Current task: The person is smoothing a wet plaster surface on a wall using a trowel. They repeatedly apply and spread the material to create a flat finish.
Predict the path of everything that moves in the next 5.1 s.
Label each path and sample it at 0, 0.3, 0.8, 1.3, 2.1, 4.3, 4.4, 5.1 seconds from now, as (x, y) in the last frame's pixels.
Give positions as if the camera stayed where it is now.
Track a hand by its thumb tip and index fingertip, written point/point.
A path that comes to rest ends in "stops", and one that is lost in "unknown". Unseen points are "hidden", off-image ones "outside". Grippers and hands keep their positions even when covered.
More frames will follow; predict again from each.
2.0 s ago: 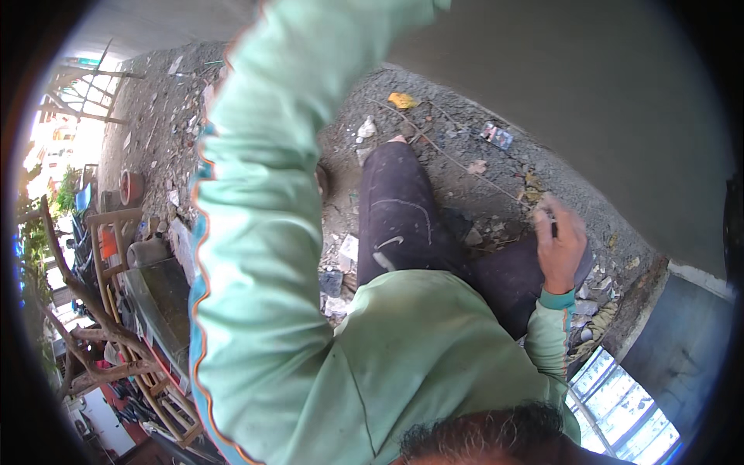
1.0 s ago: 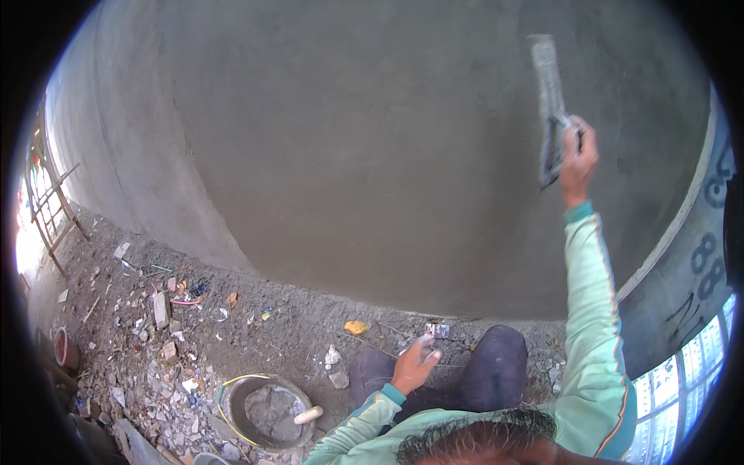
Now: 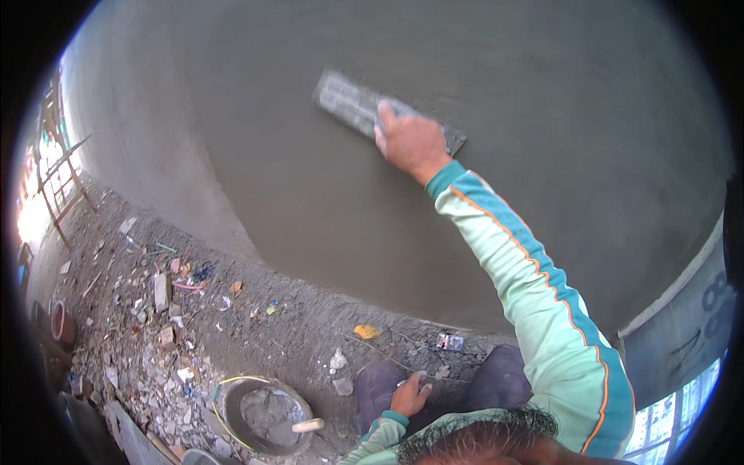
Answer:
grey rectangular plastering trowel: (387, 116) (368, 201) (499, 2) (387, 69) outside outside outside outside
left hand: (431, 386)/(424, 375) (431, 380)/(424, 369) (427, 386)/(421, 375) (425, 388)/(420, 376) (428, 380)/(422, 369) (418, 374)/(413, 365) (422, 373)/(417, 365) (414, 374)/(407, 365)
right hand: (383, 133)/(391, 119) (375, 200)/(372, 191) outside (386, 66)/(397, 56) outside outside outside outside

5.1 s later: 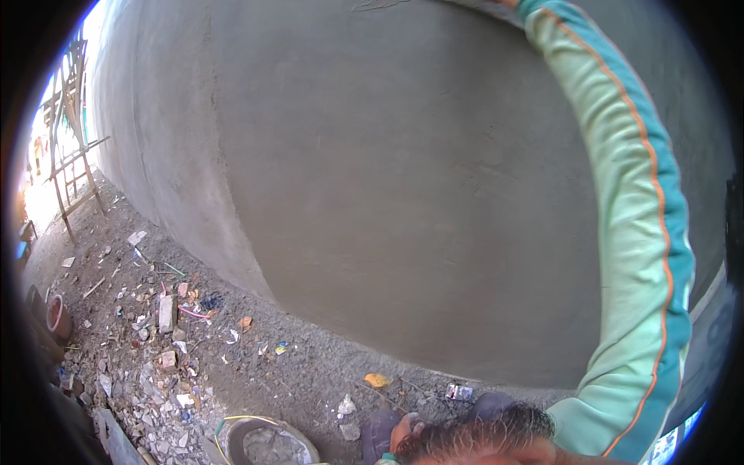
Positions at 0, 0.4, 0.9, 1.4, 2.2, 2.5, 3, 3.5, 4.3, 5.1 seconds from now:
grey rectangular plastering trowel: (486, 5) (584, 20) (441, 3) (417, 22) (404, 22) (580, 8) outside (451, 16) (342, 143) (592, 26)
right hand: outside (586, 2)/(590, 1) outside (427, 15)/(420, 14) (410, 18)/(412, 12) outside outside (461, 11)/(458, 6) (333, 148)/(334, 145) (579, 3)/(583, 6)

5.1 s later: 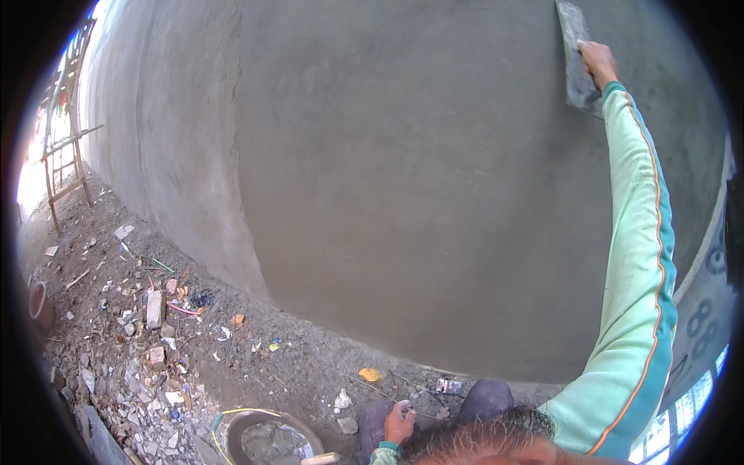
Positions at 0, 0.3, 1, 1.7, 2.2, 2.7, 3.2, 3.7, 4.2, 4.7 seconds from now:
grey rectangular plastering trowel: (578, 58) (418, 37) (566, 52) (555, 38) (529, 52) (516, 56) (526, 40) (482, 56) (469, 68) (492, 50)
right hand: (569, 38)/(572, 41) (421, 24)/(422, 25) (571, 44)/(568, 34) (548, 30)/(552, 22) (530, 48)/(532, 36) (520, 50)/(521, 39) (529, 26)/(531, 19) (485, 50)/(485, 40) (473, 59)/(476, 54) (490, 39)/(493, 32)

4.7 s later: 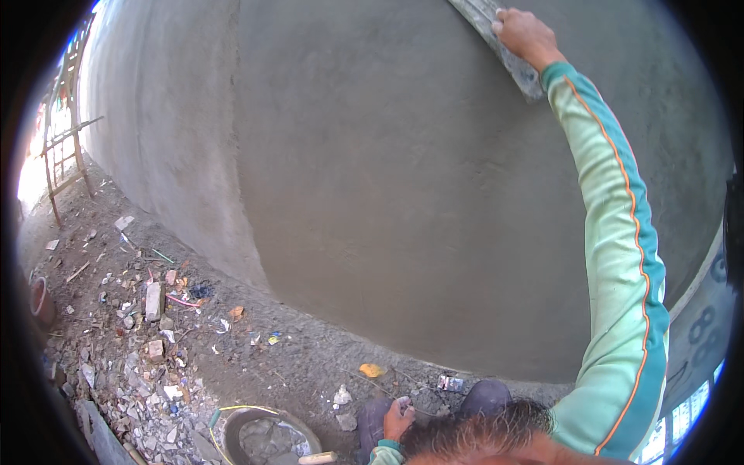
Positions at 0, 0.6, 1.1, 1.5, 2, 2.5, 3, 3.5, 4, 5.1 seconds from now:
grey rectangular plastering trowel: (500, 37) (525, 62) (555, 44) (542, 73) (515, 186) outside outside outside (410, 291) (585, 52)
left hand: (412, 407)/(405, 398) (404, 408)/(399, 400) (409, 409)/(405, 401) (404, 405)/(399, 397) (419, 405)/(412, 395) outside/(321, 454) outside outside (408, 358)/(408, 329) (417, 409)/(406, 401)
right hand: (499, 25)/(501, 19) (525, 44)/(526, 34) (554, 33)/(557, 25) (543, 56)/(547, 48) (502, 185)/(499, 169) outside/(301, 462) (389, 429)/(367, 411) (414, 424)/(403, 410) (422, 335)/(423, 318) (589, 55)/(594, 46)

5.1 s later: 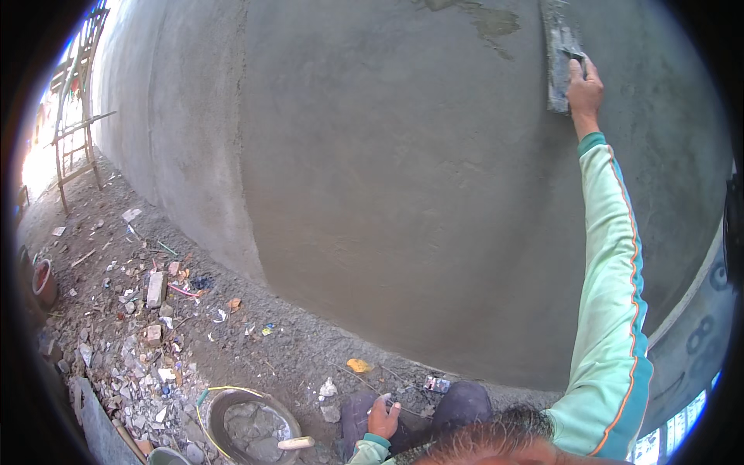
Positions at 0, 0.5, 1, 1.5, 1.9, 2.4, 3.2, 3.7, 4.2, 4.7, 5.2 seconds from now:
grey rectangular plastering trowel: (564, 56) (524, 43) (495, 40) (589, 94) (433, 98) (503, 47) (392, 241) (518, 141) (492, 189) (523, 225) (644, 176)
left hand: (398, 406)/(388, 398) (389, 404)/(380, 398) stops
right hand: (567, 58)/(574, 50) (555, 45)/(552, 35) (531, 48)/(531, 36) (596, 85)/(593, 86) (436, 106)/(441, 90) (508, 33)/(516, 22) (392, 258)/(391, 238) (524, 144)/(521, 143) (516, 218)/(519, 196) (533, 251)/(537, 231) (651, 177)/(643, 176)

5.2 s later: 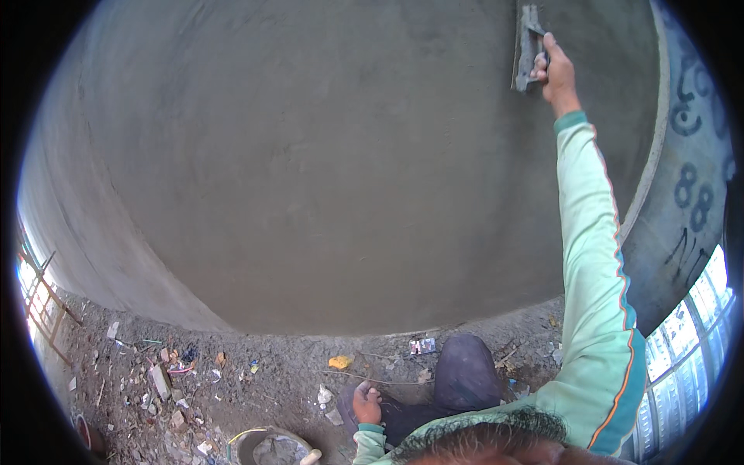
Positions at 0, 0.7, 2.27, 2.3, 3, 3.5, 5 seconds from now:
grey rectangular plastering trowel: (529, 42) (499, 25) outside outside (516, 111) (383, 311) (296, 323)
left hand: (372, 389)/(368, 383) (376, 388)/(371, 383) (373, 387)/(367, 382) (373, 388)/(367, 383) (380, 387)/(373, 382) (395, 381)/(401, 375) (294, 323)/(295, 320)
right hand: (538, 39)/(529, 43) outside outside outside (533, 93)/(528, 86) (389, 309)/(393, 292) (424, 392)/(409, 372)

